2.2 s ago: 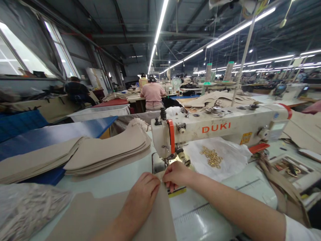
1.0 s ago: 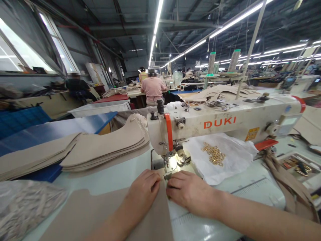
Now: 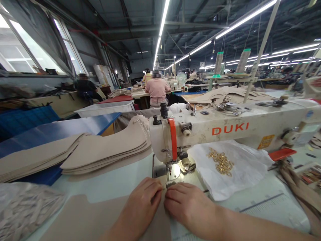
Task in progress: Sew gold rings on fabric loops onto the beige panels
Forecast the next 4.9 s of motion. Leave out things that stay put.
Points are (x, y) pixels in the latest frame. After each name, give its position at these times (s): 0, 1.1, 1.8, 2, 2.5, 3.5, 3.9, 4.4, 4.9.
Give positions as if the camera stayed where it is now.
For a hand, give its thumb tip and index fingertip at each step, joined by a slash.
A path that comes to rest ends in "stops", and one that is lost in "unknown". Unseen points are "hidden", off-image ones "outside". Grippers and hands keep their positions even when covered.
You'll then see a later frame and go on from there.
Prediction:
beige fabric panel: (113, 218) (114, 215) (112, 218) (111, 220) (113, 217) (128, 193) (128, 193) (125, 198) (124, 195)
left hand: (159, 189)/(164, 196) (161, 187)/(165, 195) (163, 188)/(166, 195) (161, 189)/(166, 194) (163, 186)/(168, 189) (166, 170)/(171, 173) (166, 171)/(171, 173) (164, 176)/(172, 174) (162, 180)/(173, 176)
right hand: (167, 212)/(169, 211) (166, 214)/(168, 213) (166, 210)/(167, 208) (167, 209)/(167, 206) (168, 204)/(170, 202) (173, 186)/(173, 184) (172, 185)/(172, 183) (171, 194)/(173, 193) (171, 194)/(174, 193)

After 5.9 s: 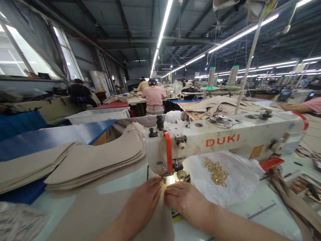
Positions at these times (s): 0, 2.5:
beige fabric panel: (115, 212) (89, 161)
stack of beige panels: (99, 161) (82, 171)
left hand: (158, 189)/(165, 185) (64, 174)/(62, 169)
right hand: (165, 206)/(167, 205) (115, 154)/(121, 147)

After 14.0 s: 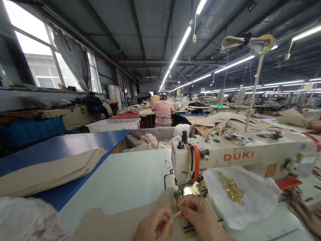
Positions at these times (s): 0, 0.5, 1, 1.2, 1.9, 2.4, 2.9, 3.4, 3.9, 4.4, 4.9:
fabric loop with gold ring: hidden (174, 210) (174, 210) (174, 211) (174, 215) (171, 224) (170, 234) (174, 228) (173, 220) (174, 218) (175, 217)

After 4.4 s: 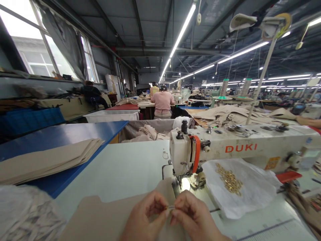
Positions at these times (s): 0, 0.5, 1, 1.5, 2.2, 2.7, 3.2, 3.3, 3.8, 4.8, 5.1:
beige fabric panel: (121, 218) (121, 218) (121, 218) (122, 234) (127, 239) (127, 239) (131, 236) (131, 236) (131, 233) (132, 232) (134, 233)
fabric loop with gold ring: (171, 208) (172, 207) (173, 206) (174, 206) (176, 203) hidden hidden hidden hidden hidden hidden
left hand: (169, 211)/(166, 211) (170, 210)/(171, 204) (171, 210)/(172, 215) (164, 213)/(168, 198) (173, 205)/(177, 213) (173, 204)/(176, 213) (173, 204)/(177, 213) (174, 204)/(177, 214) (173, 204)/(177, 212) (175, 203)/(178, 212) (175, 202)/(179, 211)
right hand: (172, 211)/(174, 211) (172, 208)/(175, 215) (178, 209)/(174, 214) (176, 208)/(180, 211) (176, 204)/(177, 205) (181, 203)/(178, 207) (185, 216)/(179, 214) (184, 213)/(179, 212) outside outside outside

